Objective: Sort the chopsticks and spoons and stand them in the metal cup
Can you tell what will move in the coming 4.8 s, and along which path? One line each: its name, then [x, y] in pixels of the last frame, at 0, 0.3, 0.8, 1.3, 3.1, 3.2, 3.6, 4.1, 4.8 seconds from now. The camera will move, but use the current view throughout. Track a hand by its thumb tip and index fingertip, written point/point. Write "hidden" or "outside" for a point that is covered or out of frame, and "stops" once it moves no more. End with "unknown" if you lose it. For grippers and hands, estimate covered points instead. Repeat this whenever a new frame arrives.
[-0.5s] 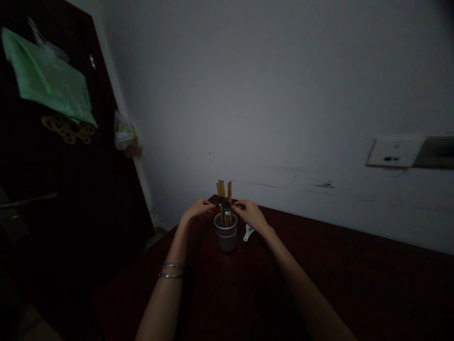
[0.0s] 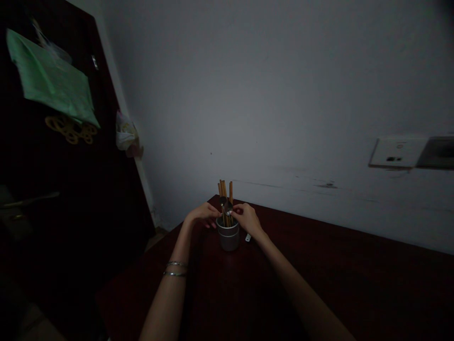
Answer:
metal spoon with broad handle: [228, 212] [230, 212] [239, 205] [263, 187] [207, 222] [208, 222] [210, 221] [208, 224] [204, 231]
left hand: [223, 216]/[223, 219] [224, 216]/[223, 220] [224, 216]/[223, 220] [219, 209]/[218, 215] [217, 224]/[213, 225] [215, 224]/[212, 224] [209, 222]/[207, 219] [209, 223]/[206, 220] [221, 215]/[222, 220]
right hand: [232, 212]/[233, 210] [234, 210]/[235, 212] [244, 198]/[245, 202] [274, 176]/[271, 180] [259, 182]/[254, 182] [259, 183]/[254, 182] [259, 187]/[253, 186] [252, 195]/[248, 195] [226, 214]/[228, 215]

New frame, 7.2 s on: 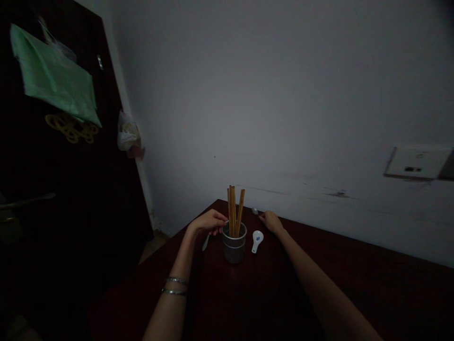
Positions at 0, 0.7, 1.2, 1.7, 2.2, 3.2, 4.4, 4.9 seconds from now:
long thin metal spoon: [261, 216] [262, 216] [263, 218] [265, 221] stops
wooden chopstick: hidden hidden [240, 208] [241, 208] [268, 192] [266, 269] [210, 299] [204, 305]
wooden chopstick: hidden hidden [242, 209] [242, 209] [273, 194] [283, 290] [281, 274] [285, 280]
left hand: [227, 225]/[230, 226] [227, 223]/[229, 224] [234, 213]/[234, 212] [234, 213]/[233, 212] [229, 210]/[229, 205] [277, 253]/[282, 242] [213, 305]/[219, 303] [211, 244]/[208, 244]
right hand: [259, 217]/[260, 220] [260, 215]/[261, 215] [237, 211]/[234, 206] [238, 207]/[237, 204] [276, 177]/[270, 168] [276, 236]/[273, 231] [269, 247]/[271, 246] [265, 225]/[259, 220]

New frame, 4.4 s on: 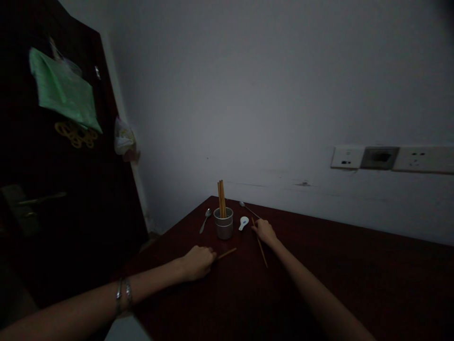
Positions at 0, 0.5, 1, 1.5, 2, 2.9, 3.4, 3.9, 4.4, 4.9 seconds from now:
wooden chopstick: hidden hidden hidden [218, 198] [198, 177] [183, 241] [189, 239] stops
wooden chopstick: hidden hidden hidden [219, 198] [199, 177] [184, 235] [184, 228] [197, 206] [204, 207] [202, 208]
wooden chopstick: hidden hidden hidden [223, 195] [241, 171] [225, 204] stops
wooden chopstick: hidden hidden hidden [225, 197] [245, 172] [233, 218] [235, 214] [235, 221] [235, 226] [234, 229]
left hand: [210, 264]/[214, 265] [207, 225]/[204, 226] [224, 203]/[224, 203] [222, 200]/[222, 203] [201, 171]/[200, 173] [194, 232]/[192, 232] [192, 222]/[191, 225] [200, 207]/[199, 210] [209, 208]/[208, 207] [203, 211]/[203, 213]
right hand: [253, 228]/[255, 227] [248, 208]/[244, 206] [224, 197]/[224, 195] [222, 194]/[224, 198] [246, 162]/[245, 165] [225, 210]/[228, 209] [232, 207]/[233, 209] [233, 210]/[236, 208] [232, 213]/[233, 211] [234, 217]/[233, 216]

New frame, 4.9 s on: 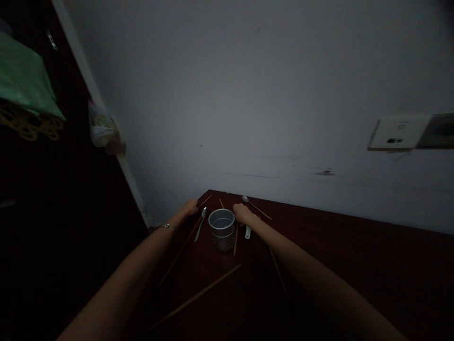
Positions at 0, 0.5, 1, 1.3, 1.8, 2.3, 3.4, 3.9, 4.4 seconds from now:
wooden chopstick: [275, 261] [275, 261] [275, 261] [272, 260] [266, 291] [265, 294] [265, 273] [263, 271] [264, 267]
wooden chopstick: [180, 250] [180, 250] [180, 250] [180, 250] [180, 250] [180, 250] [176, 256] [176, 261] [176, 261]
wooden chopstick: [198, 207] [201, 205] [202, 206] [202, 207] [203, 208] [203, 208] [203, 208] [204, 208] [207, 207]
right hand: [236, 217]/[235, 216] [253, 221]/[253, 219] [272, 248]/[267, 236] [269, 264]/[262, 237] [262, 295]/[254, 247] [260, 293]/[255, 248] [261, 277]/[262, 243] [272, 249]/[266, 243] [266, 215]/[267, 213]

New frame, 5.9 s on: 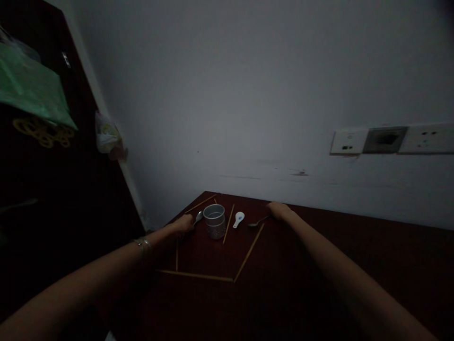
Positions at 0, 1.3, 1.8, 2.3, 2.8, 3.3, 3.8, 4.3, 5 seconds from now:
metal spoon with broad handle: [196, 222] hidden [225, 204] stops
right hand: [271, 211]/[270, 213] [273, 216]/[268, 218] [278, 219]/[270, 216] [325, 236]/[315, 231] [364, 261]/[350, 250] [388, 272]/[381, 259] [395, 275]/[384, 261] stops

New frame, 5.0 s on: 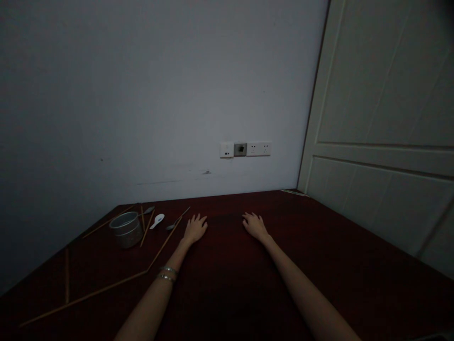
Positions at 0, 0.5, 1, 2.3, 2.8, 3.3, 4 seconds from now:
wooden chopstick: [87, 296] [87, 296] [87, 296] [87, 296] [87, 296] [94, 297] [106, 275]
wooden chopstick: [165, 243] [165, 243] [165, 243] [165, 243] [165, 243] [161, 246] [173, 239]
left hand: [207, 223]/[206, 217] [207, 223]/[206, 217] [206, 225]/[206, 218] [197, 231]/[205, 228] [109, 275]/[119, 271] [102, 298]/[109, 291] [114, 272]/[121, 268]
right hand: [244, 221]/[242, 216] [244, 221]/[242, 216] [244, 222]/[242, 217] [187, 229]/[185, 229] [171, 234]/[174, 238] [168, 235]/[173, 233] [175, 229]/[178, 232]

